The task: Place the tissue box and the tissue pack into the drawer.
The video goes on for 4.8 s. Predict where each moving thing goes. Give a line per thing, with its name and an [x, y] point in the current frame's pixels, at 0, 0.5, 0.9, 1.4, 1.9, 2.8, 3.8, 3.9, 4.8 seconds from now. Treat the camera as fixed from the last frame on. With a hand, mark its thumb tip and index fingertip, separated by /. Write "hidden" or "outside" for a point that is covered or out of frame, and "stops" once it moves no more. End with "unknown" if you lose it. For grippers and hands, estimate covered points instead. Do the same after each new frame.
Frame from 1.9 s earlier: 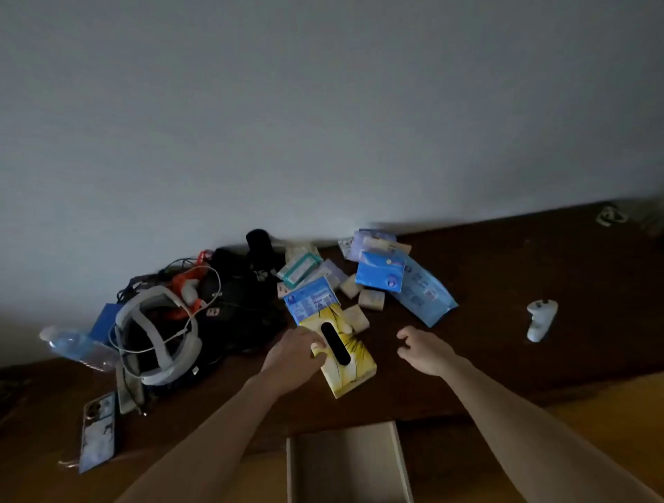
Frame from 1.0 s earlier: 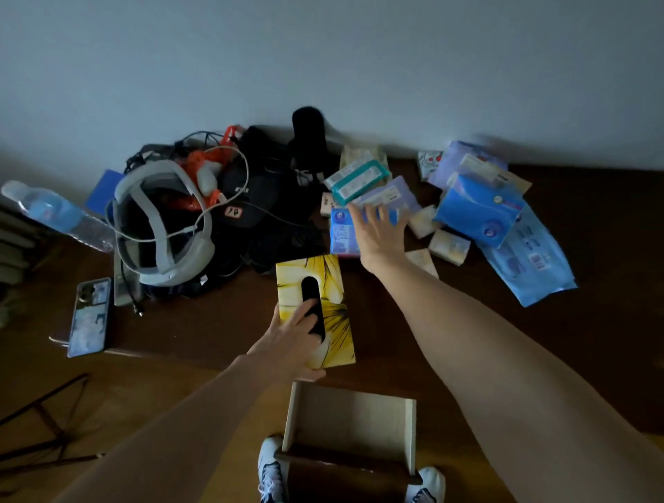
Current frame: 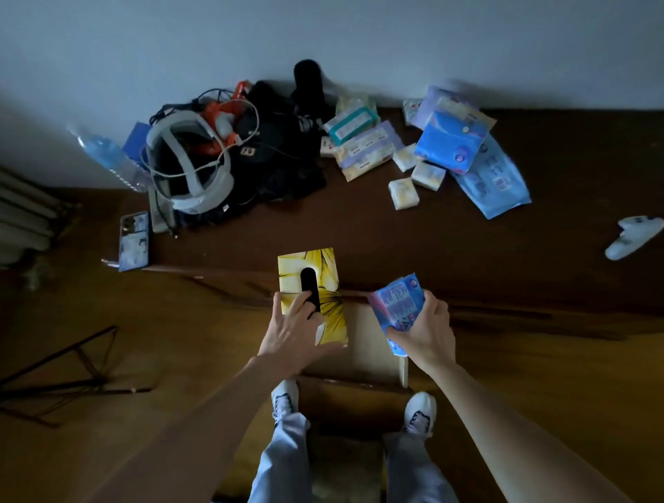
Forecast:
yellow tissue box: [311, 294] [308, 379] [331, 355] [330, 344] [324, 370] stops
blue tissue pack: [399, 308] [371, 367] [367, 347] [367, 342] [368, 369] [358, 369] [350, 383] stops
left hand: [342, 343]/[318, 323] [335, 393]/[311, 389] [346, 358]/[332, 357] [348, 357]/[340, 344] [335, 374]/[334, 357] [337, 360]/[337, 345] [339, 339]/[343, 325] [336, 330]/[341, 319] [408, 222]/[405, 185]
right hand: [382, 331]/[423, 294] [362, 386]/[393, 351] [360, 364]/[382, 334] [370, 348]/[383, 321] [367, 366]/[386, 339] [365, 353]/[369, 350] [357, 347]/[355, 332] [360, 330]/[356, 323] [424, 195]/[438, 177]

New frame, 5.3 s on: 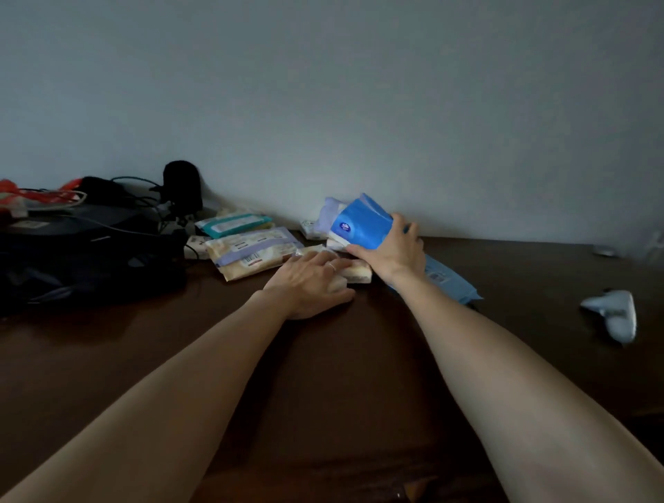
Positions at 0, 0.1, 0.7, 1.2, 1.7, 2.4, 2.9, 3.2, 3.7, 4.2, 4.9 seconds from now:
blue tissue pack: [362, 223] [379, 220] [402, 313] outside outside outside outside outside outside outside outside
small cream tissue packet: [337, 282] [335, 293] [312, 415] outside outside outside outside outside outside outside outside
left hand: [351, 289]/[351, 259] [349, 290]/[348, 263] [323, 478]/[290, 408] outside outside outside outside outside outside outside outside
right hand: [346, 248]/[391, 222] [357, 244]/[408, 223] [366, 403]/[464, 317] outside outside outside outside outside outside outside outside

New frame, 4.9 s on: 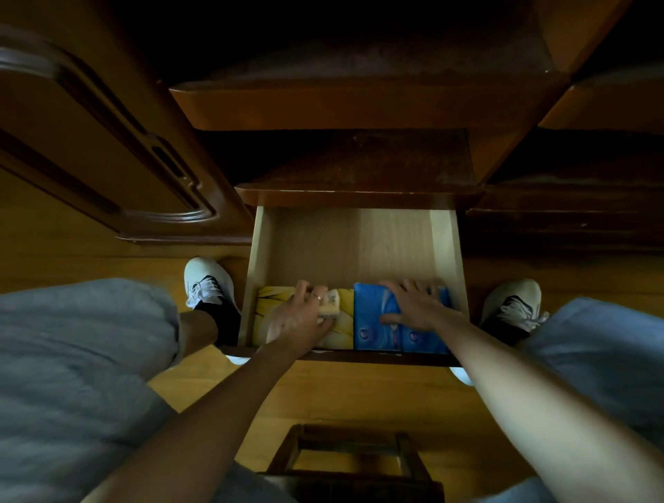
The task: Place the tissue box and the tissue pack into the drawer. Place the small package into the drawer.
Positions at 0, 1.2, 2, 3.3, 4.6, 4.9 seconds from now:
blue tissue pack: [425, 320] [426, 305] stops
small cream tissue packet: [329, 303] [348, 273] [318, 250] [302, 276] [277, 317] [277, 317]
small cream tissue packet: hidden [315, 275] [294, 266] [276, 274] stops
left hand: [334, 319]/[324, 296] [320, 279]/[312, 258] [248, 272]/[239, 259] [252, 274]/[251, 268] outside outside
right hand: [377, 319]/[381, 281] [350, 275]/[360, 272] [307, 268]/[332, 239] [314, 278]/[306, 257] outside outside

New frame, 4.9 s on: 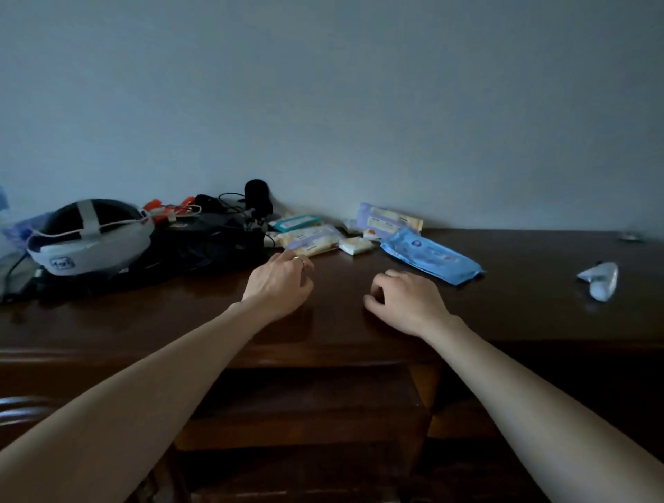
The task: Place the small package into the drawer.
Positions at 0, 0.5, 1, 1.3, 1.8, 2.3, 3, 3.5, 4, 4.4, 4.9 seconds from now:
small cream tissue packet: [356, 246] [346, 240] hidden hidden hidden hidden hidden [367, 402] outside outside outside
small white packet with red dot: [353, 225] [353, 225] [353, 225] [353, 225] [353, 225] [351, 227] [353, 280] [328, 376] outside outside outside
purple and cream wet wipe pack: [312, 240] [315, 233] [324, 237] [327, 236] [323, 237] [324, 238] [301, 299] [279, 403] outside outside outside
blue and lilac tissue pack: hidden [376, 222] [379, 215] [388, 216] [406, 216] [407, 224] [407, 224] [407, 224] hidden hidden hidden
flat lilac and cream wipe pack: [389, 221] [389, 221] [425, 221] [452, 226] [452, 226] [452, 226] [452, 226] [452, 226] hidden hidden hidden
left hand: [307, 277]/[311, 267] [326, 246]/[323, 237] [329, 246]/[320, 235] [334, 243]/[323, 231] [333, 242]/[322, 231] [330, 238]/[321, 233] [309, 310]/[296, 298] [272, 447]/[253, 409] outside outside outside
right hand: [363, 297]/[373, 295] [341, 242]/[343, 232] [375, 225]/[385, 214] [359, 227]/[369, 226] [372, 224]/[376, 219] [346, 227]/[352, 225] [347, 292]/[362, 279] [351, 393]/[354, 374] outside outside outside

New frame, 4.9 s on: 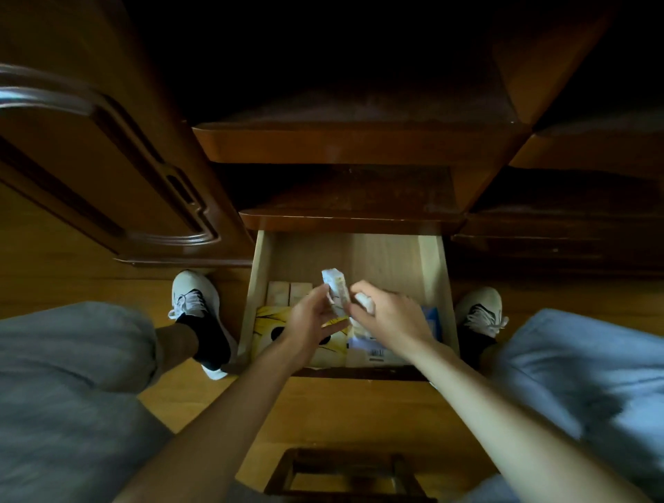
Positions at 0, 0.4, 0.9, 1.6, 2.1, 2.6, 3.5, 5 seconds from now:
small cream tissue packet: [363, 307] [360, 305] [355, 287] [321, 286] [323, 286] [325, 298] stops
small white packet with red dot: [336, 289] [331, 297] [341, 301] [310, 298] [287, 277] [284, 290] [278, 293] [278, 293]
purple and cream wet wipe pack: [378, 347] [378, 347] [378, 347] [378, 347] [378, 347] [378, 347] [378, 347] [389, 338]
left hand: [328, 287]/[345, 289] [327, 295]/[328, 293] [330, 305]/[333, 292] [305, 299]/[304, 298] [280, 268]/[274, 275] [269, 287]/[272, 265] [274, 285]/[283, 277] [309, 314]/[304, 297]
right hand: [347, 300]/[353, 297] [356, 310]/[363, 286] [351, 290]/[347, 279] [308, 301]/[310, 276] [325, 277]/[329, 268] [316, 280]/[319, 267] [320, 272]/[325, 260] [374, 326]/[373, 324]

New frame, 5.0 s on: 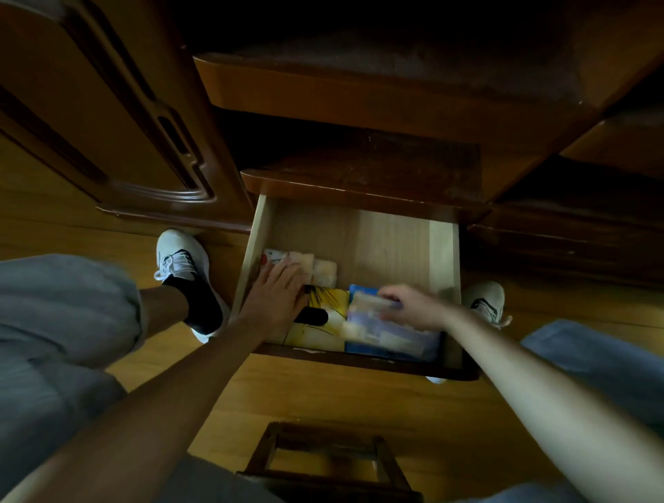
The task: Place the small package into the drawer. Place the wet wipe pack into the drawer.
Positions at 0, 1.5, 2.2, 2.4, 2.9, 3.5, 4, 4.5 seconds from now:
purple and cream wet wipe pack: [390, 328] [388, 272] stops
left hand: [307, 293]/[302, 273] [306, 300]/[306, 272] [315, 178]/[338, 144] outside outside outside outside unknown
right hand: [375, 313]/[374, 311] [387, 286]/[386, 256] [471, 173]/[442, 164] outside outside outside outside outside

